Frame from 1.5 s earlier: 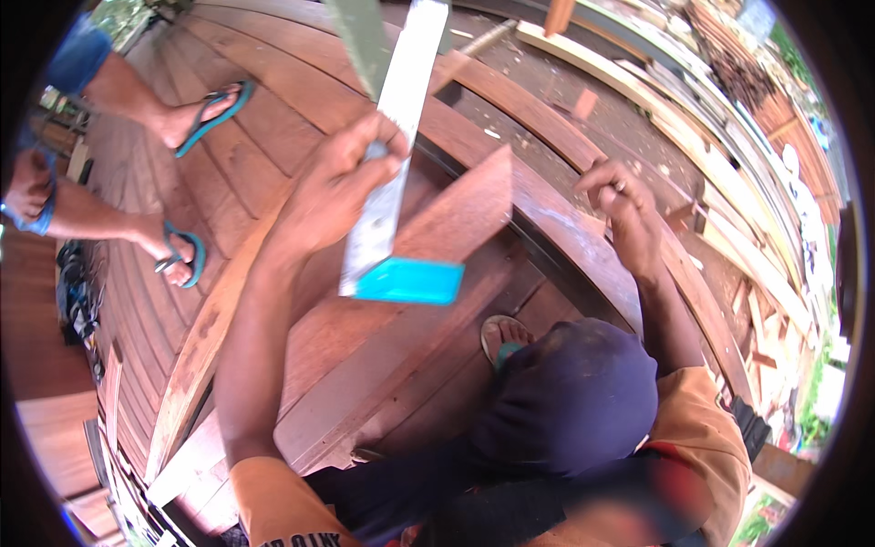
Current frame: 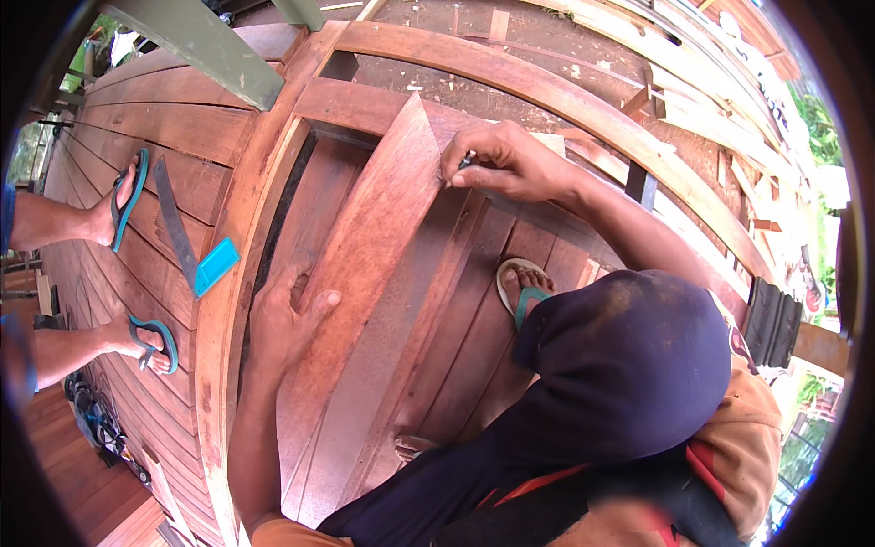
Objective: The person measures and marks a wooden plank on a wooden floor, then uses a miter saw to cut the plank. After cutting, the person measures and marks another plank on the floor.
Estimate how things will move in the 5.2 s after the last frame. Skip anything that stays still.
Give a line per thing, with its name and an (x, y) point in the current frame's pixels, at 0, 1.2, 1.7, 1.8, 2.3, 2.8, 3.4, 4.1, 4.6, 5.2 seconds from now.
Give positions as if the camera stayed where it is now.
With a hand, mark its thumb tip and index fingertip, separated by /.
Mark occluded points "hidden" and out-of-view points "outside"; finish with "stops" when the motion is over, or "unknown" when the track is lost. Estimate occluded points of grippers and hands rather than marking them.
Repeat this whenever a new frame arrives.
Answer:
reddish wooden plank with angled end: (342, 280) (347, 281) (375, 306) (402, 319) (592, 527) (741, 538) (772, 453) (810, 419) (812, 399) (801, 344)
small dark pencil: (462, 164) hidden (677, 484) (702, 450) outside hidden hidden (816, 406) hidden hidden
left hand: (337, 298)/(306, 270) (368, 333)/(355, 310) (423, 392)/(406, 369) (436, 409)/(419, 388) (538, 537)/(517, 522) outside (694, 507)/(682, 501) (788, 429)/(773, 430) (800, 398)/(790, 394) (799, 345)/(791, 338)
right hand: (453, 178)/(449, 172) outside (680, 477)/(673, 472) (704, 443)/(696, 437) outside unknown

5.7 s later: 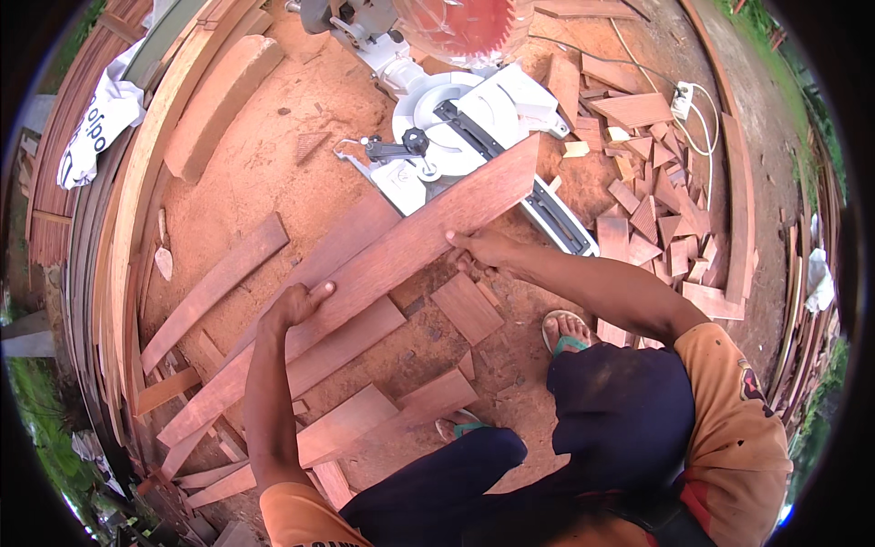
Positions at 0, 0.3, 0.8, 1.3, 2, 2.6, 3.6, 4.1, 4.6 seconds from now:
reddish wooden plank with angled end: (362, 278) (340, 279) (329, 285) (341, 298) (316, 279) (325, 269) (325, 269) (325, 269) (314, 260)
saw hold-down clamp with black knob: (401, 146) (406, 146) (381, 154) (351, 191) (339, 165) (344, 162) (342, 168) (344, 178) (349, 180)
left hand: (335, 286)/(306, 310) (326, 291)/(299, 291) (370, 298)/(321, 252) (368, 321)/(335, 274) (352, 286)/(315, 243) (364, 160)/(360, 151) (368, 168)/(358, 156) (377, 215)/(365, 187) (358, 276)/(313, 231)
right hand: (446, 236)/(454, 265) (429, 152)/(443, 124) (393, 179)/(399, 152) (350, 193)/(334, 181) (337, 155)/(308, 153) (372, 159)/(378, 126) (367, 169)/(378, 151) (389, 160)/(406, 143) (555, 246)/(557, 231)

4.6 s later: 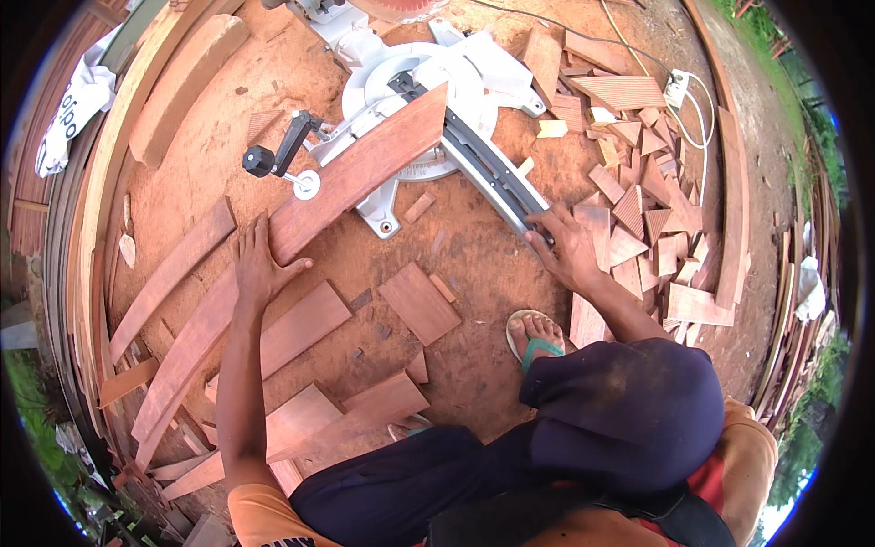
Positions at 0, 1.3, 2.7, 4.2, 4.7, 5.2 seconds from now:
reddish wooden plank with angled end: (273, 243) (371, 413) (337, 417) stops
miter saw with rotating table: (424, 98) (432, 106) (421, 110) (408, 124) (393, 125) (397, 123)
left hand: (308, 262)/(262, 212) (378, 445)/(354, 393) (288, 289)/(242, 241) (399, 310)/(398, 308) (273, 169)/(300, 133) (269, 145)/(313, 127)
right hand: (528, 236)/(532, 220) (571, 270)/(556, 240) (473, 330)/(464, 290) (411, 339)/(411, 310) stops

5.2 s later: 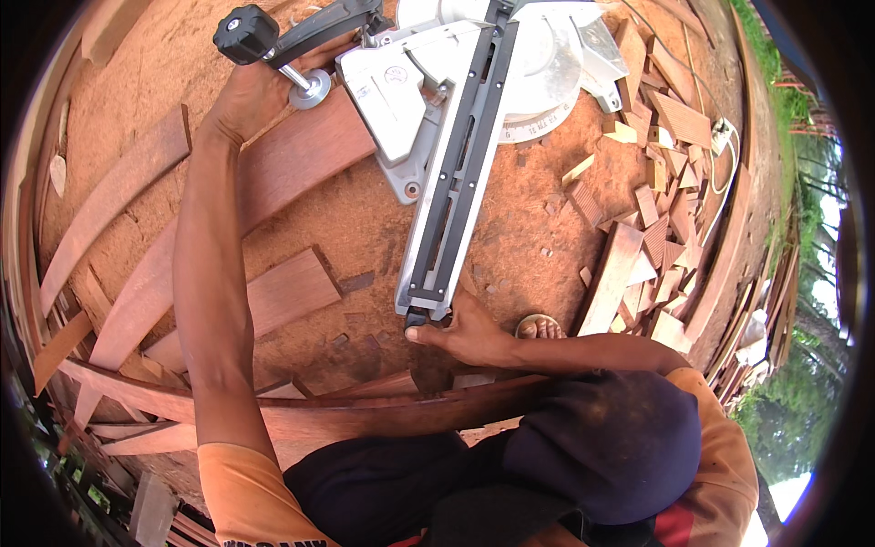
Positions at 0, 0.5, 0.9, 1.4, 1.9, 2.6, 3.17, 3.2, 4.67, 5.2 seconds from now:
reddish wooden plank with angled end: (314, 418) (314, 418) (314, 418) (314, 418) (314, 418) (314, 418) (321, 416) (314, 424) (180, 272) (184, 270)
miter saw with rotating table: (485, 62) (491, 61) (487, 62) (487, 56) (491, 50) (493, 48) stops
saw hold-down clamp with black knob: (280, 46) (280, 46) (280, 46) (280, 46) (280, 46) (280, 46) (280, 46) (280, 46) (280, 46) (315, 36)
left hand: (272, 35)/(339, 26) (277, 24)/(338, 24) (277, 29)/(334, 22) (301, 37)/(337, 33) (308, 44)/(340, 53) (297, 35)/(337, 56) (212, 169)/(208, 162) (205, 189)/(198, 181) (201, 285)/(162, 257) (208, 295)/(178, 220)
right hand: (409, 334)/(415, 290) (403, 334)/(409, 286) (400, 333)/(407, 288) (405, 332)/(411, 284) (426, 302)/(423, 285) (426, 304)/(420, 290) (491, 410)/(479, 362) (498, 413)/(485, 366) (434, 148)/(450, 111) (373, 65)/(368, 38)

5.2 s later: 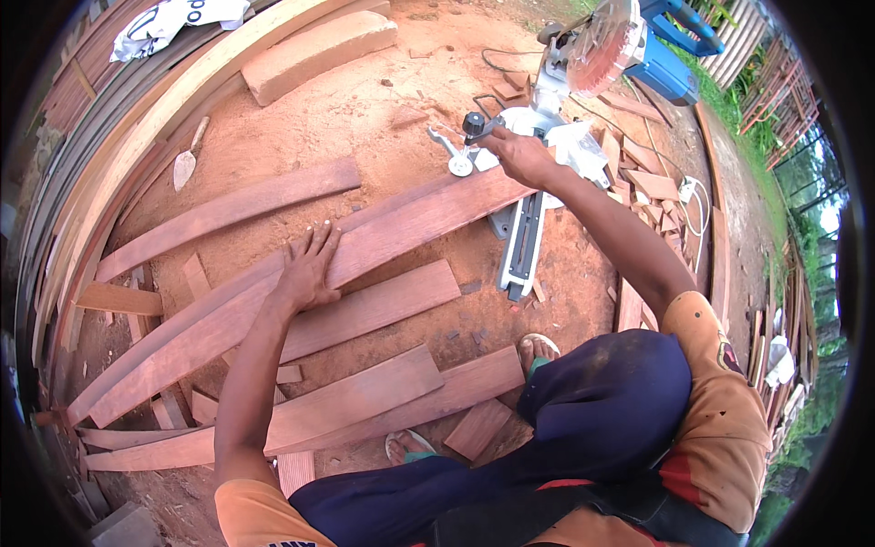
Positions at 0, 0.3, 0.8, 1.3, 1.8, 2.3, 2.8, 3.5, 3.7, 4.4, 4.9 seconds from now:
reddish wooden plank with angled end: (321, 271) (339, 255) (369, 236) (385, 229) (403, 217) (423, 208) (427, 208) (356, 246) (368, 235) (388, 228) (372, 220)
saw hold-down clamp with black knob: (476, 133) (462, 116) (466, 121) (496, 146) stops
left hand: (333, 298)/(335, 228) (368, 289)/(338, 217) (466, 168)/(442, 156) (487, 196)/(462, 168) (481, 206)/(464, 167) (466, 223)/(449, 178) (467, 224)/(456, 184) (259, 357)/(232, 279) (250, 338)/(233, 278) (245, 330)/(232, 281) (431, 244)/(406, 173)
right hand: (490, 156)/(485, 143) (454, 122)/(466, 90) (462, 122)/(463, 109) (495, 109)/(494, 114) (533, 139)/(529, 139) (499, 215)/(514, 184) (504, 206)/(516, 181) (509, 200)/(519, 178) (511, 197)/(521, 175) (510, 203)/(519, 180) (556, 192)/(551, 187)

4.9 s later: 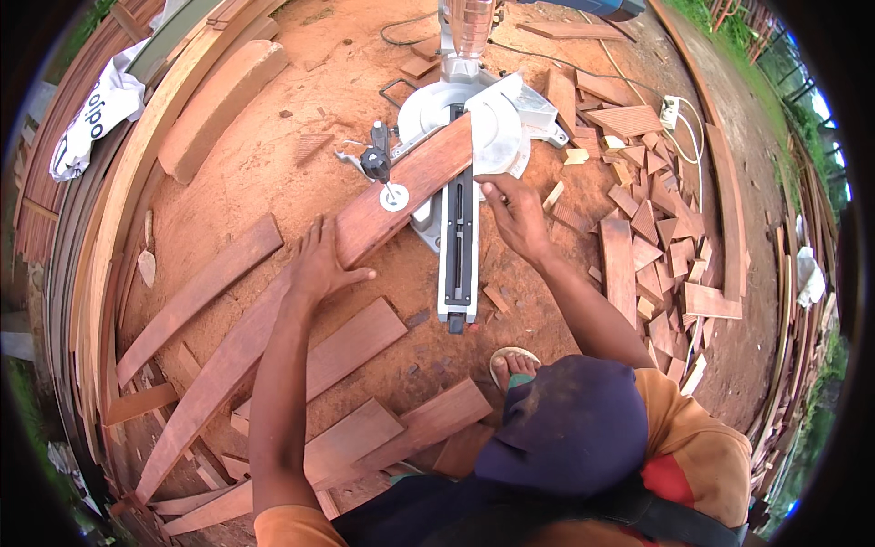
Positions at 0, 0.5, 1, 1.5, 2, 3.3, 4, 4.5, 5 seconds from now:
reddish wooden plank with angled end: (301, 280) (319, 267) (322, 283) (310, 289) (308, 282) (310, 269) (308, 274) (302, 277) (319, 273)
saw hold-down clamp with black knob: (377, 161) (377, 161) (377, 161) (379, 169) (377, 160) (351, 170) (346, 173) (357, 168) (376, 178)
left hand: (370, 281)/(323, 214) (385, 257)/(348, 224) (391, 263)/(356, 228) (393, 254)/(359, 204) (393, 249)/(363, 195) (379, 254)/(346, 206) (373, 259)/(339, 209) (380, 254)/(345, 217) (380, 258)/(346, 221)
right hand: (482, 187)/(478, 179) (445, 216)/(460, 196) (470, 212)/(470, 189) (388, 186)/(381, 163) (355, 183)/(394, 159) (354, 187)/(361, 164) (360, 192)/(365, 169) (351, 188)/(376, 167) unknown

